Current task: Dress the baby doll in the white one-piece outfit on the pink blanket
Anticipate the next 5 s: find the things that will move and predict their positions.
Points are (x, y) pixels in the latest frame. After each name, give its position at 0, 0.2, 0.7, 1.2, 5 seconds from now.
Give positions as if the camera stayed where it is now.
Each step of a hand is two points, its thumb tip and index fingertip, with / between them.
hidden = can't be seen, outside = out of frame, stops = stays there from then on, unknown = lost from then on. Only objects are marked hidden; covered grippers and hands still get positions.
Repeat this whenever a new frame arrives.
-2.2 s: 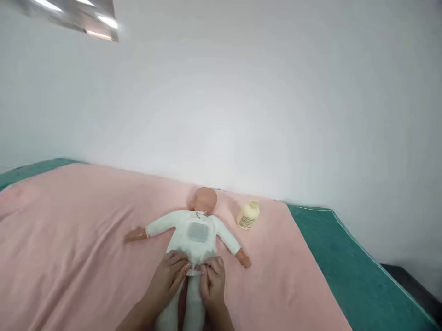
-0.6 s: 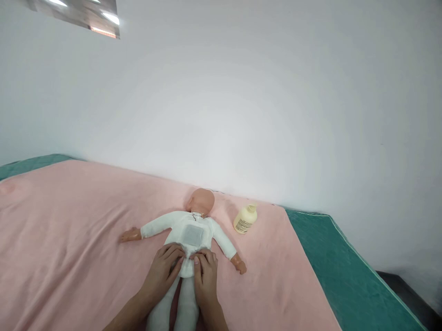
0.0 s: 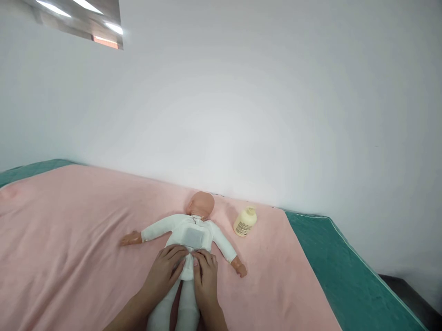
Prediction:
left hand: (183, 261)/(189, 254) (185, 250)/(192, 241) (195, 236)/(198, 232) (197, 236)/(199, 227) (163, 241)/(174, 243)
right hand: (196, 259)/(190, 252) (203, 247)/(195, 248) (201, 232)/(195, 234) (199, 235)/(196, 228) unknown

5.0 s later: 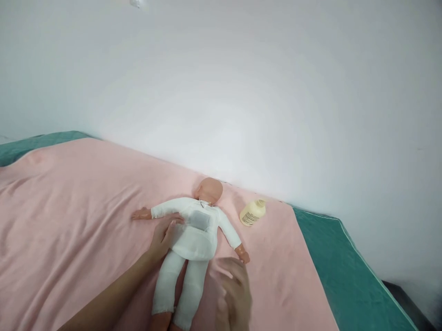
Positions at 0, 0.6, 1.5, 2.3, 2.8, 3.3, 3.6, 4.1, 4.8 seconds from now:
left hand: (173, 221)/(183, 224) (189, 246)/(191, 253) (188, 243)/(194, 240) (193, 237)/(197, 234) (202, 217)/(206, 213) (203, 219)/(205, 210) (204, 218)/(205, 212) (203, 215)/(205, 209) (183, 247)/(191, 245)

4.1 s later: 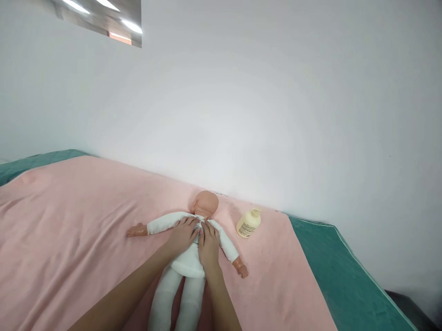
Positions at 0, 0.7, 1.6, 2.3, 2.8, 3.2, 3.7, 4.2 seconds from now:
left hand: (199, 228)/(201, 222) (179, 263)/(187, 260) (188, 259)/(192, 262) (189, 254)/(192, 251) (187, 253)/(191, 245) (192, 234)/(194, 234) (200, 230)/(200, 228) (200, 230)/(201, 225)
right hand: (203, 230)/(200, 222) (206, 265)/(197, 260) (200, 264)/(192, 262) (200, 259)/(194, 254) (199, 253)/(195, 248) (209, 233)/(203, 233) (205, 229)/(198, 229) (203, 229)/(198, 224)

